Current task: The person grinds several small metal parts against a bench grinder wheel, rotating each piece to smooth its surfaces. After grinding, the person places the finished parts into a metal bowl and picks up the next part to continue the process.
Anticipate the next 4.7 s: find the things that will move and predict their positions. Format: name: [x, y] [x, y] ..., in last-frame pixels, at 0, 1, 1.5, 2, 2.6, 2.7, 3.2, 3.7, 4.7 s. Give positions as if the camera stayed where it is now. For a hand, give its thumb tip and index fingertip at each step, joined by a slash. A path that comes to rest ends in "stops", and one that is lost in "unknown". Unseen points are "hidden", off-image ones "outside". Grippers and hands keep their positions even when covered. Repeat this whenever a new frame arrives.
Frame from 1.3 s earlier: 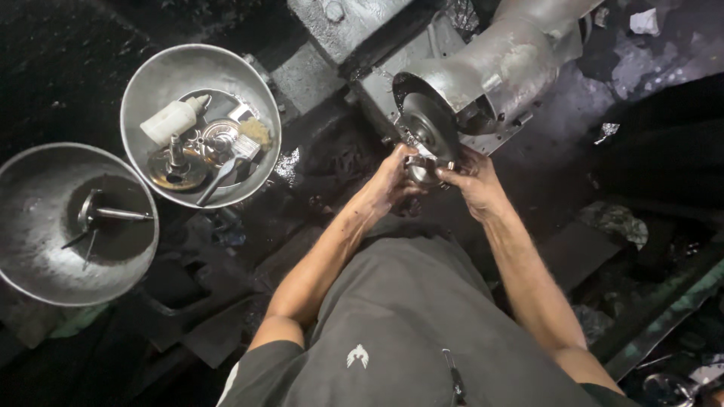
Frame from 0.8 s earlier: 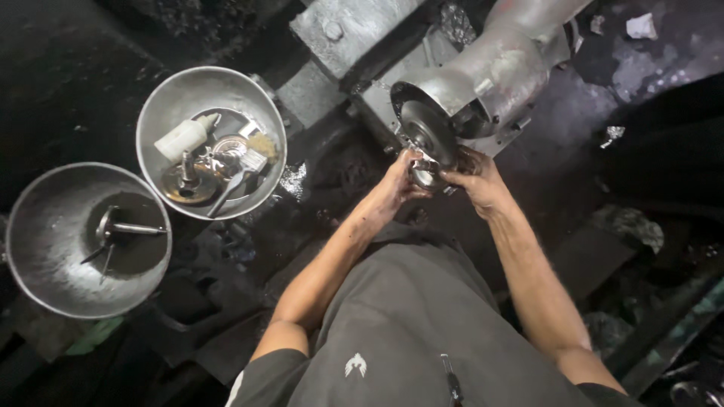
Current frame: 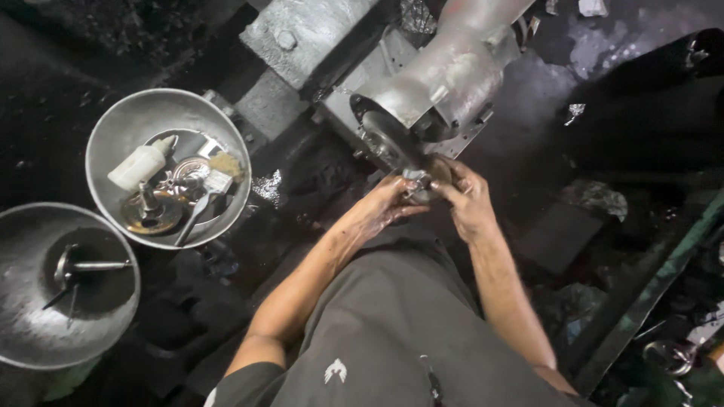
small round shiny metal part: [422, 184] [417, 186] [397, 168] [414, 179] [403, 180] [415, 182] [392, 174] [414, 184] [395, 170]
left hand: [411, 178]/[423, 176] [401, 186]/[414, 183] [380, 153]/[399, 160] [403, 173]/[411, 169] [392, 172]/[405, 176] [401, 179]/[413, 179] [382, 169]/[395, 172] [401, 176]/[417, 179] [389, 158]/[405, 162]
right hand: [434, 187]/[435, 159] [426, 190]/[424, 165] [411, 175]/[413, 142] [423, 189]/[424, 156] [415, 188]/[418, 155] [424, 196]/[428, 164] [403, 180]/[406, 158] [422, 193]/[422, 174] [410, 175]/[408, 151]

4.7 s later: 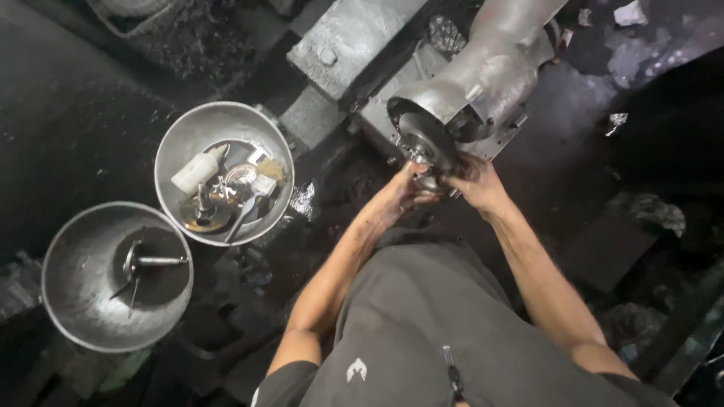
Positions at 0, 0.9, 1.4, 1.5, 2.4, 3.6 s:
left hand: [423, 162]/[439, 167] [418, 177]/[427, 177] [428, 178]/[437, 175] [414, 176]/[426, 177] [419, 188]/[425, 186] [419, 182]/[427, 180]
right hand: [444, 180]/[442, 157] [437, 189]/[438, 170] [446, 191]/[450, 164] [435, 190]/[437, 166] [439, 196]/[435, 175] [436, 189]/[437, 167]

